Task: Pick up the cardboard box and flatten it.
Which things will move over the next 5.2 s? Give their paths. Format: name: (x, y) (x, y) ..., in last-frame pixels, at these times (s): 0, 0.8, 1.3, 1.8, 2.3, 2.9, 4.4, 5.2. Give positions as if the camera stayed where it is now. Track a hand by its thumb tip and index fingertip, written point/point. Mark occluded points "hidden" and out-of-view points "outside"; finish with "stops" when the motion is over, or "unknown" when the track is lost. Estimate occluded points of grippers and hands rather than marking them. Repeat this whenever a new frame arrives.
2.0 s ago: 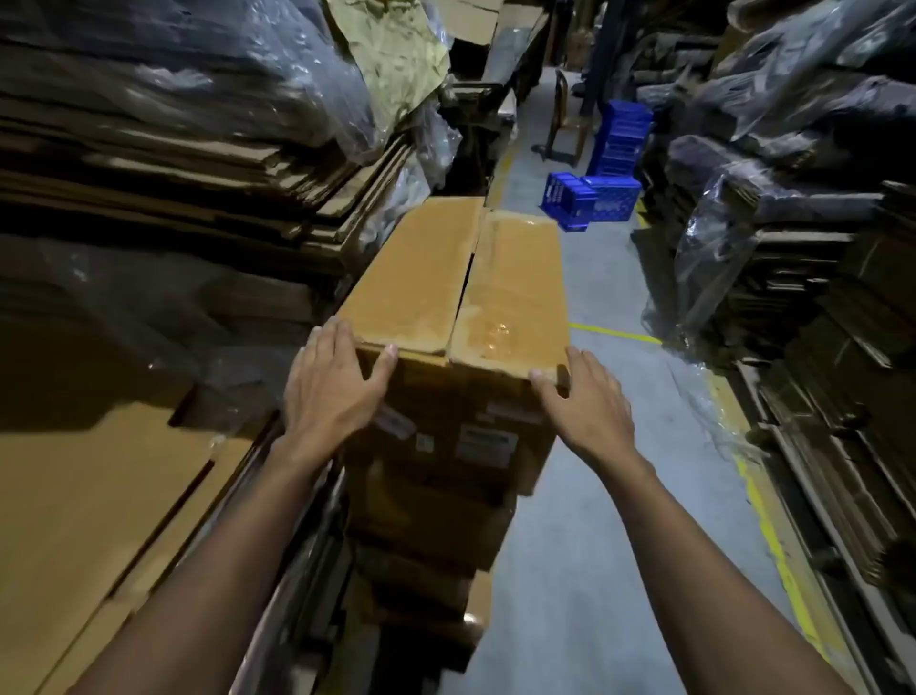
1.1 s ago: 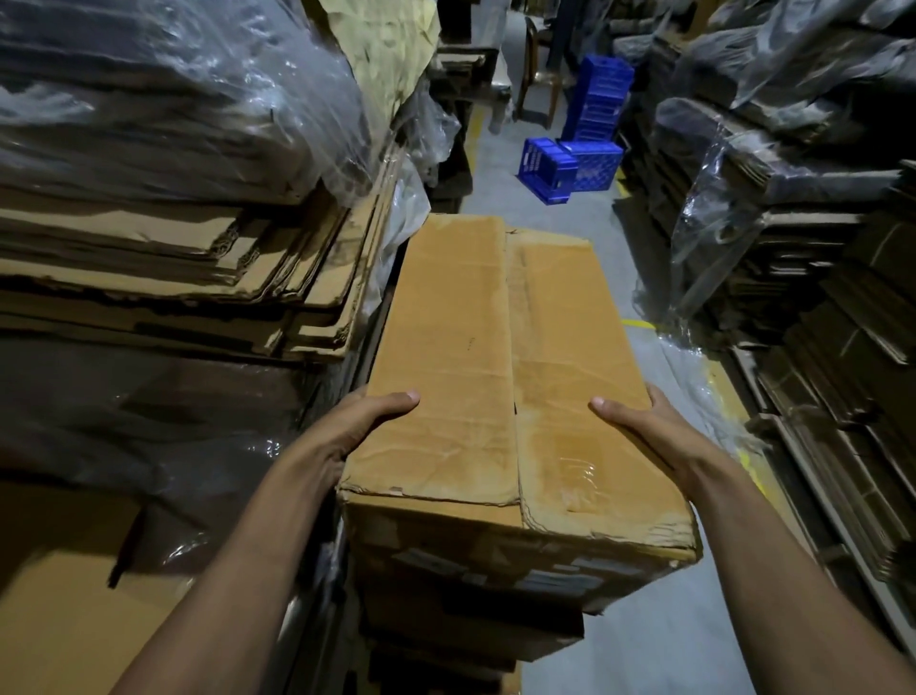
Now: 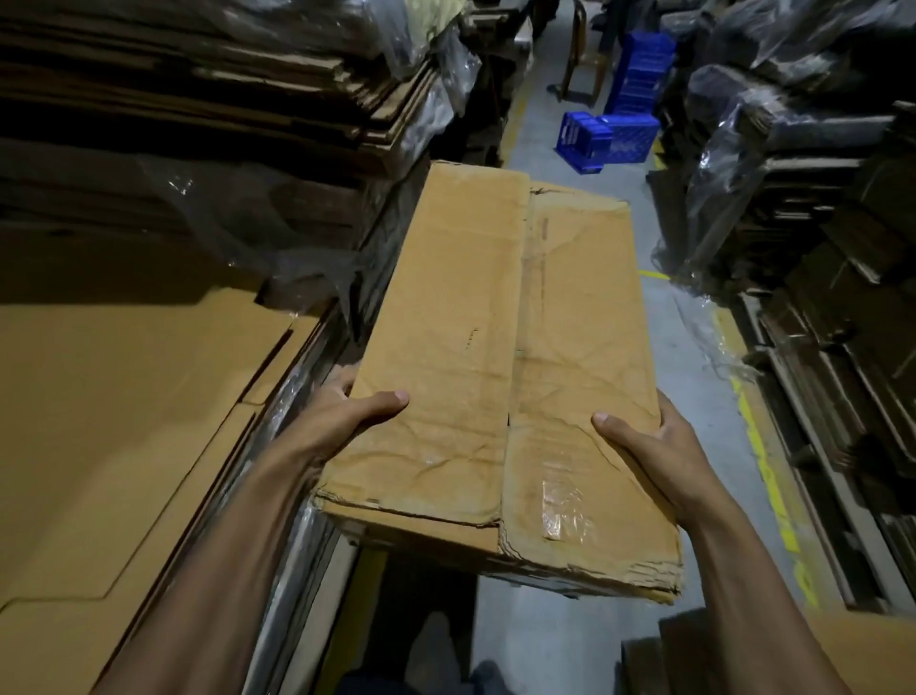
brown boAt cardboard box: (508, 375) outside outside outside outside outside outside outside
left hand: (407, 394)/(396, 369) outside outside outside outside outside outside outside
right hand: (596, 417)/(615, 386) outside outside outside outside outside outside outside

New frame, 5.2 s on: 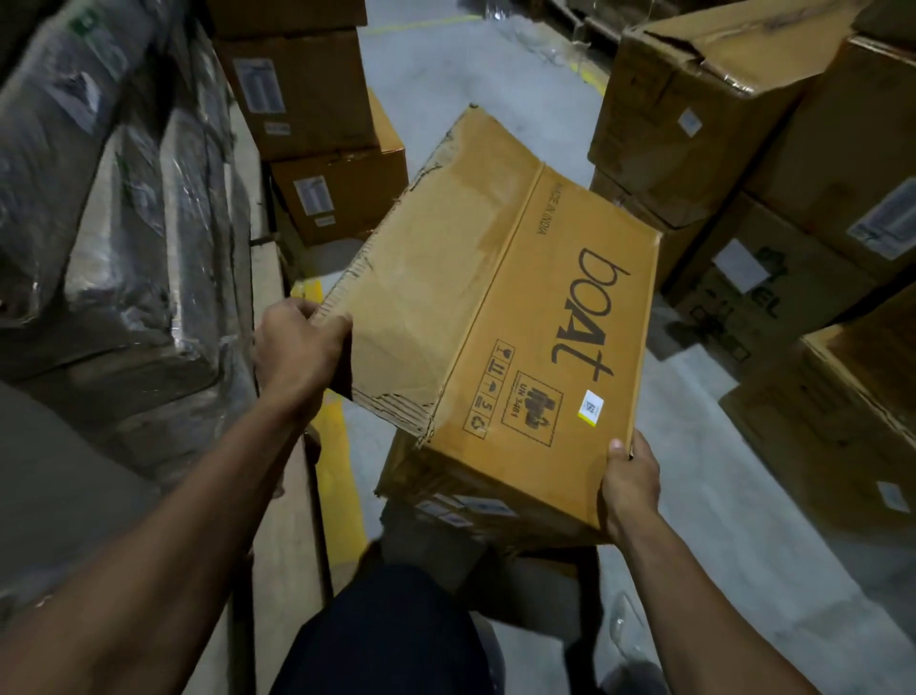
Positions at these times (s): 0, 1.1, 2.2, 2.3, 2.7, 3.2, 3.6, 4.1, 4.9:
brown boAt cardboard box: (508, 351) (522, 360) (497, 367) (505, 365) (512, 358) (516, 381) (507, 370) (493, 432) (515, 426)
left hand: (346, 310)/(337, 321) (478, 424)/(434, 401) (456, 496)/(469, 419) (478, 495)/(476, 422) (504, 397)/(479, 399) (503, 516)/(500, 493) (481, 507)/(475, 496) (461, 600)/(449, 563) (421, 385)/(412, 371)
right hand: (624, 437)/(623, 425) (607, 440)/(605, 429) (602, 449)/(605, 445) (622, 437)/(624, 434) (631, 407)/(629, 426) (624, 431)/(625, 433) (621, 453)/(631, 435) (614, 523)/(633, 502) (553, 328)/(543, 346)

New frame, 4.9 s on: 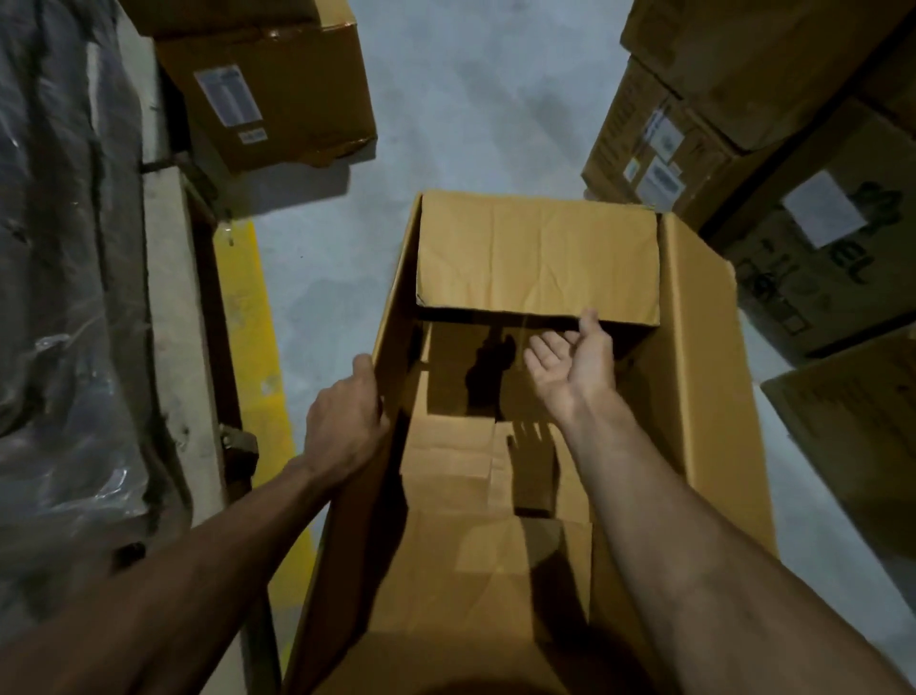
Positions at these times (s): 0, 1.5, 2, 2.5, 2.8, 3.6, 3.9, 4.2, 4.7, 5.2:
brown boAt cardboard box: (515, 451) (513, 419) (506, 452) (519, 454) (555, 433) (537, 412) (530, 404) (556, 436) (599, 389) (604, 352)
left hand: (380, 392)/(366, 372) (375, 394)/(362, 374) (369, 441)/(345, 427) (336, 445)/(325, 464) (297, 407)/(282, 406) unknown
right hand: (575, 311)/(555, 330) (620, 391)/(670, 325) (646, 530)/(668, 505) (705, 531)/(703, 500) (828, 554)/(817, 516) unknown

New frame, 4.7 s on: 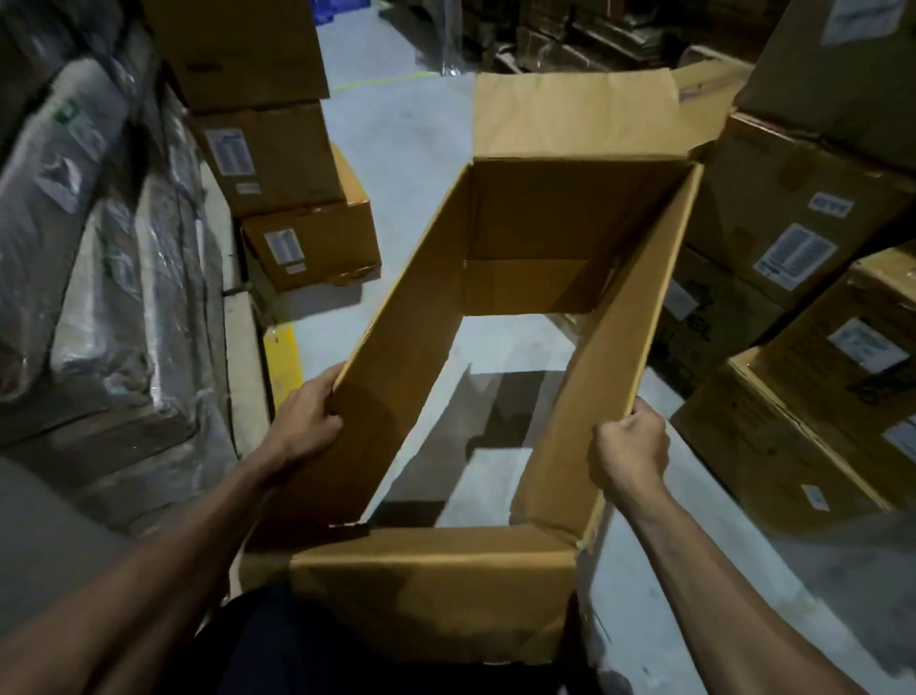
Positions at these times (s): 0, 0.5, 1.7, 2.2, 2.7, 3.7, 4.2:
brown boAt cardboard box: (494, 380) (496, 365) outside outside outside (701, 69) outside
left hand: (331, 420)/(356, 361) (440, 434)/(428, 379) outside outside outside outside/(473, 62) outside
right hand: (603, 414)/(603, 398) (542, 365)/(555, 360) (612, 156)/(618, 223) unknown

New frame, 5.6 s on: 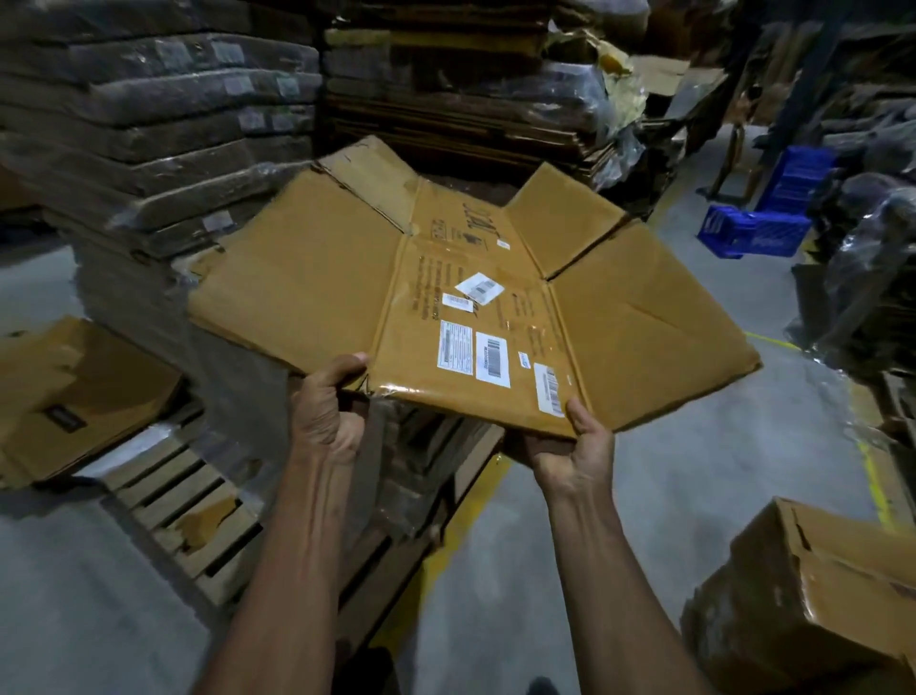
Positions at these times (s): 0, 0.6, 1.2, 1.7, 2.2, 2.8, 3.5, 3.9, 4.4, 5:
brown boAt cardboard box: (472, 294) (408, 302) (391, 292) (367, 289) (356, 297) (403, 320) stops
brown Crompton cardboard box: (605, 300) (605, 300) (605, 300) (605, 300) (605, 300) (605, 300) (618, 290) (616, 298) (614, 293) (604, 335)
left hand: (368, 361)/(363, 352) (438, 329)/(432, 326) (449, 293)/(448, 295) (437, 285)/(432, 297) (453, 297)/(455, 301) (551, 262)/(541, 267) (601, 264)/(582, 264) (601, 272)/(576, 275) (598, 263)/(574, 267) (584, 296)/(557, 297)
right hand: (558, 396)/(547, 383) (521, 290)/(510, 294) (491, 263)/(490, 263) (468, 271)/(467, 270) (472, 296)/(470, 296) (588, 269)/(605, 272) (647, 276)/(668, 288) (646, 279)/(663, 293) (651, 276)/(668, 293) (649, 319)/(675, 341)

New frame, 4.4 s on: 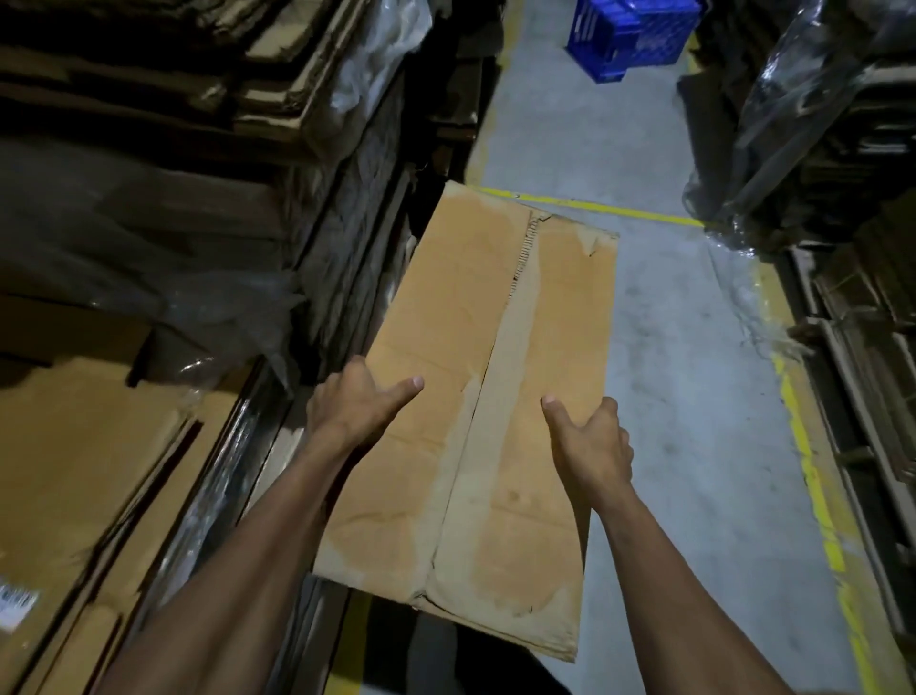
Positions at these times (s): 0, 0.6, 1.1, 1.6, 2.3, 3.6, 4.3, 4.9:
brown Crompton cardboard box: (475, 416) outside outside outside outside outside outside outside
left hand: (417, 377)/(364, 381) outside outside outside outside outside outside outside
right hand: (553, 395)/(593, 410) outside outside outside outside outside outside outside

